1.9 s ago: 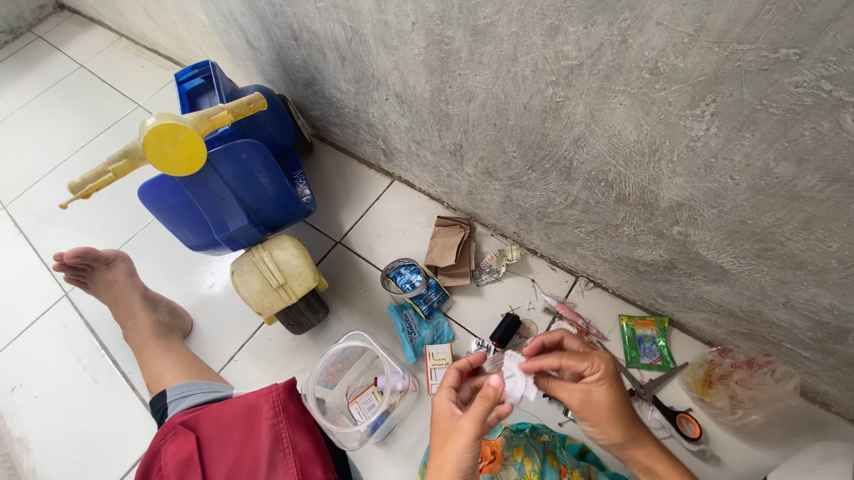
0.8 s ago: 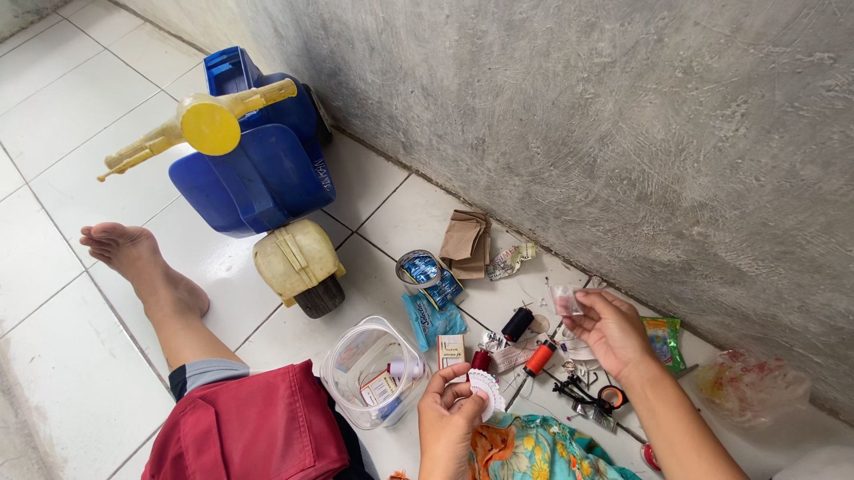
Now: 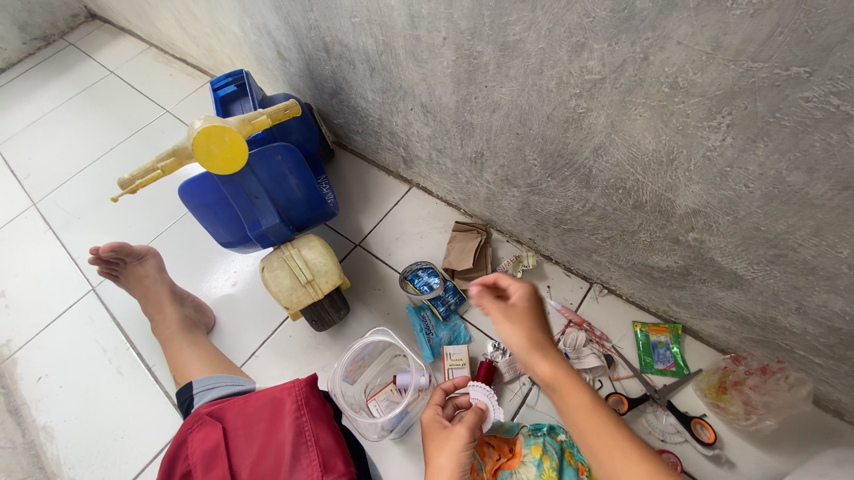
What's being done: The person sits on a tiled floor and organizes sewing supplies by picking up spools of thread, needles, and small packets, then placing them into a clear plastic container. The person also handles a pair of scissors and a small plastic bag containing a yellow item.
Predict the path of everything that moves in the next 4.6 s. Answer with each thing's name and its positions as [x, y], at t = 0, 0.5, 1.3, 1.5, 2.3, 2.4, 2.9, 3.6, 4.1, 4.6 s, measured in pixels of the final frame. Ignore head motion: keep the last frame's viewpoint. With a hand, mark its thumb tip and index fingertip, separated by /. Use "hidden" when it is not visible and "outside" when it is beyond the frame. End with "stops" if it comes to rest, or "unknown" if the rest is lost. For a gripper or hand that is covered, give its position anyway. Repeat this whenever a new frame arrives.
maroon thread spool: [486, 372] [486, 372] [486, 372] [486, 372] [478, 371] [477, 371] [472, 371] [452, 365] [488, 400] [515, 456]
left hand: [482, 405]/[466, 381] [480, 402]/[465, 382] [479, 401]/[464, 380] [481, 399]/[469, 378] [343, 379]/[335, 368] [343, 381]/[337, 370] [418, 393]/[395, 372] [443, 387]/[444, 357] [480, 425]/[476, 384] [498, 479]/[504, 429]
right hand: [472, 292]/[470, 293] [544, 283]/[537, 276] [568, 295]/[562, 291] [546, 299]/[548, 297] [396, 351]/[389, 336] [409, 336]/[404, 325] [469, 368]/[472, 346] [490, 386]/[469, 383] [510, 466]/[503, 445] [545, 425]/[543, 415]

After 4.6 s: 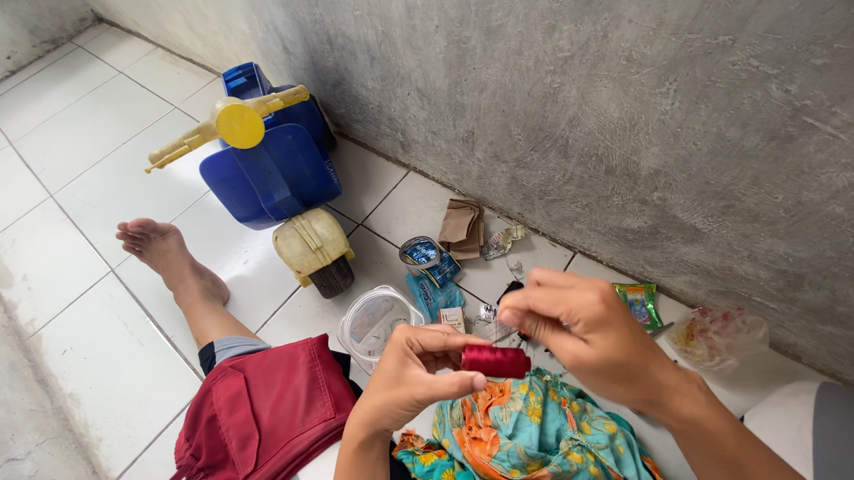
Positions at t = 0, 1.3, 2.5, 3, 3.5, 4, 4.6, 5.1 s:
clear plastic container: [378, 327] [378, 327] [378, 327] [378, 327] [403, 327] [406, 331] [406, 345] [406, 345]
maroon thread spool: [495, 360] [484, 361] [393, 332] [393, 339] stops
black thread spool: [511, 291] [511, 291] [511, 291] [508, 282] [394, 340] [394, 340] [394, 340] [399, 333]
left hand: [480, 374]/[486, 340] [472, 381]/[476, 338] [394, 350]/[384, 311] [403, 343]/[347, 287] [426, 354]/[368, 295] [428, 351]/[379, 297] [384, 307]/[388, 291] [408, 350]/[411, 341]
right hand: [516, 325]/[516, 323] [500, 324]/[503, 323] [449, 318]/[445, 324] [490, 291]/[499, 266] [502, 310]/[508, 289] [529, 308]/[532, 295] [453, 332]/[451, 335] [462, 332]/[459, 333]

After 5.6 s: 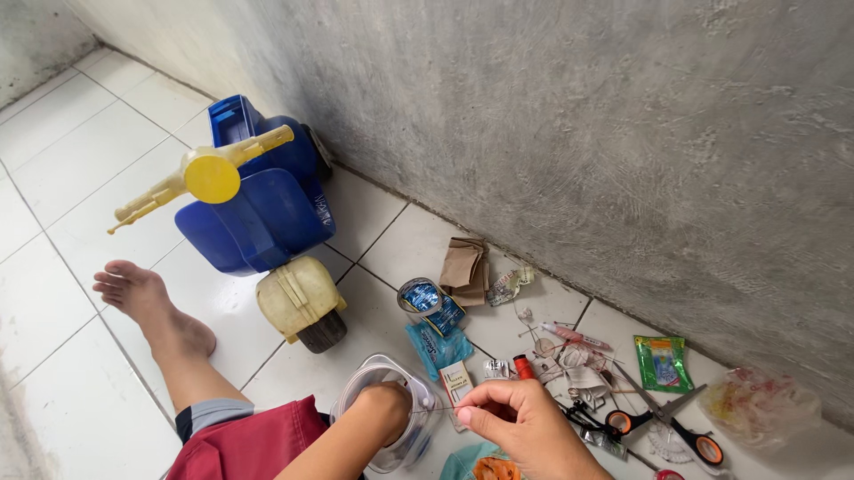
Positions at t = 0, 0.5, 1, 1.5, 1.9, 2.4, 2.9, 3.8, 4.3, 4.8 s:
black thread spool: [387, 434] [391, 436] [414, 416] [418, 372] [460, 390] [469, 406] [504, 419] [520, 387] [547, 426] outside
left hand: [394, 428]/[394, 419] [374, 434]/[381, 408] [400, 418]/[393, 383] [401, 383]/[392, 341] [429, 407]/[419, 360] [439, 416]/[435, 375] [479, 425]/[477, 386] [498, 405]/[489, 362] [523, 439]/[514, 396] outside/[516, 447]
right hand: [461, 415]/[457, 417] [523, 318]/[523, 296] [478, 439]/[471, 454] outside outside outside outside outside outside outside

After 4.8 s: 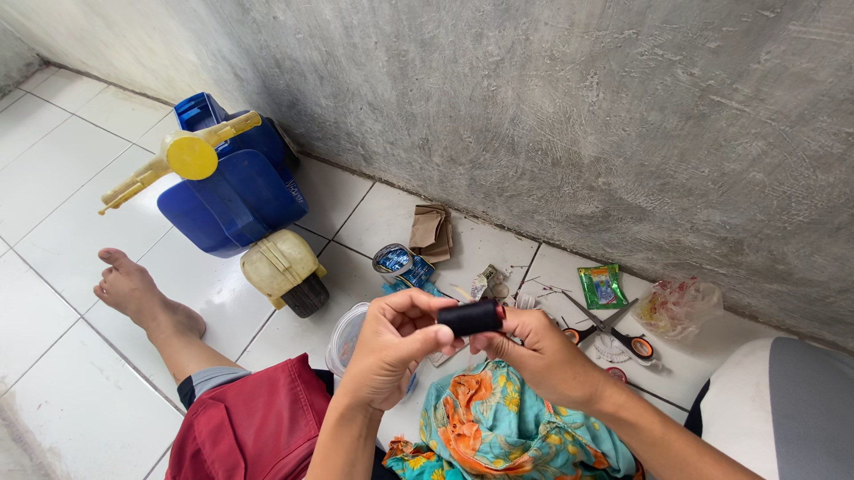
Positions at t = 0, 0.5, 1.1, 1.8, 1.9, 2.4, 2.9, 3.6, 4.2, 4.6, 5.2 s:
black thread spool: [468, 317] [341, 252] [410, 276] [436, 347] [420, 340] [356, 333] hidden hidden hidden hidden hidden
pink seam ripper: [524, 267] [524, 267] [524, 267] [524, 267] [524, 267] [524, 267] [498, 372] [527, 298] [361, 327] [372, 403] [372, 403]
tangle of red thread: hidden hidden hidden hidden hidden hidden hidden [487, 350] [474, 324] [465, 307] [445, 283]
left hand: [450, 333]/[452, 309] [333, 272]/[326, 257] [404, 298]/[394, 275] [416, 354]/[418, 324] [404, 333]/[403, 314] [353, 343]/[342, 328] [464, 363]/[464, 331] [471, 365]/[470, 364] [453, 301]/[452, 295] [460, 293]/[461, 290] [365, 254]/[369, 247]
right hand: [477, 339]/[473, 350] [492, 386]/[494, 392] [423, 340]/[414, 345] [432, 321]/[430, 314] [435, 337]/[419, 330] [480, 352]/[481, 348] [517, 373]/[523, 370] [550, 319]/[535, 316] [389, 325]/[377, 310] [479, 320]/[464, 297] [513, 303]/[503, 308]

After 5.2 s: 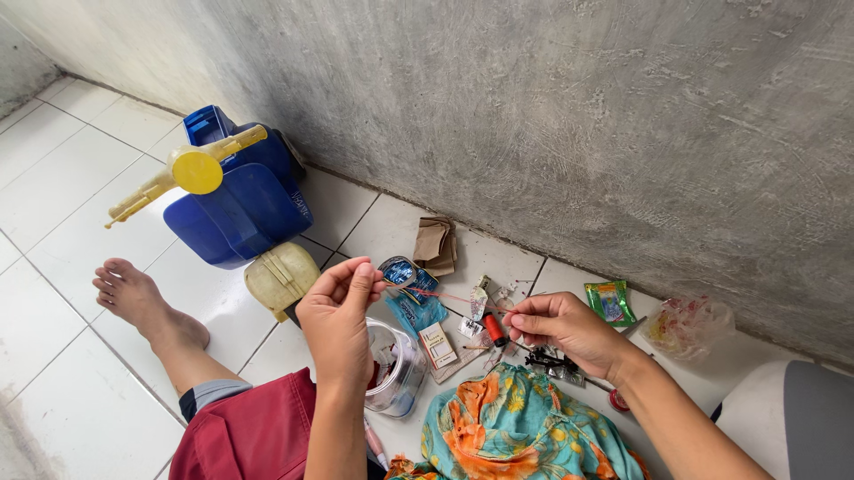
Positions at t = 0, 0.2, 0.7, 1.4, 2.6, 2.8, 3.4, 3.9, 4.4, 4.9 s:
tangle of red thread: [447, 296] [442, 285] [488, 266] [499, 251] [493, 205] [488, 165] [461, 197] [453, 218] [449, 233] [438, 240]
left hand: [365, 267]/[370, 260] [333, 263]/[335, 255] [413, 277]/[413, 266] [517, 315]/[499, 275] [435, 266]/[435, 255] [441, 278]/[440, 269] [458, 276]/[456, 272] [437, 252]/[434, 247] [460, 243]/[450, 229] [432, 255]/[433, 250]
right hand: [515, 317]/[505, 322] [538, 302]/[523, 306] [536, 241]/[515, 244] [517, 187]/[491, 195] [501, 189]/[493, 195] [497, 152]/[490, 160] [461, 182]/[457, 186] [455, 193]/[448, 199] [448, 195]/[442, 205] [436, 205]/[429, 215]

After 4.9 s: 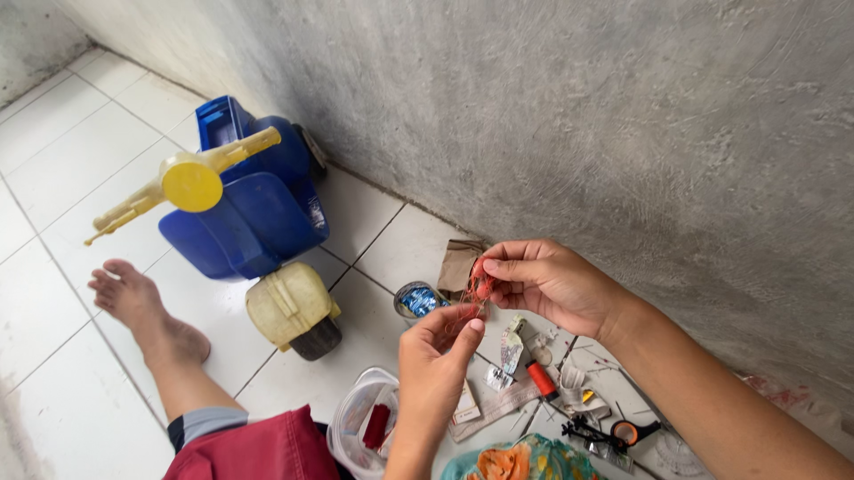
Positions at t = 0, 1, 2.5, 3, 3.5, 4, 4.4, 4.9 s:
pink seam ripper: hidden [364, 476] [402, 405] stops
tangle of red thread: [480, 284] [370, 440] [392, 418] stops
white and red needle packet: [466, 404] [466, 404] [466, 404] [466, 404] [465, 394] [492, 408] [505, 405] [497, 415]
left hand: [478, 323]/[477, 311] outside unknown
right hand: [491, 263]/[479, 274] [352, 440]/[354, 442] [473, 296]/[467, 287] [481, 333]/[482, 313] [467, 377]/[468, 344] [488, 406]/[489, 389] [571, 349]/[577, 342] [535, 358]/[534, 347]

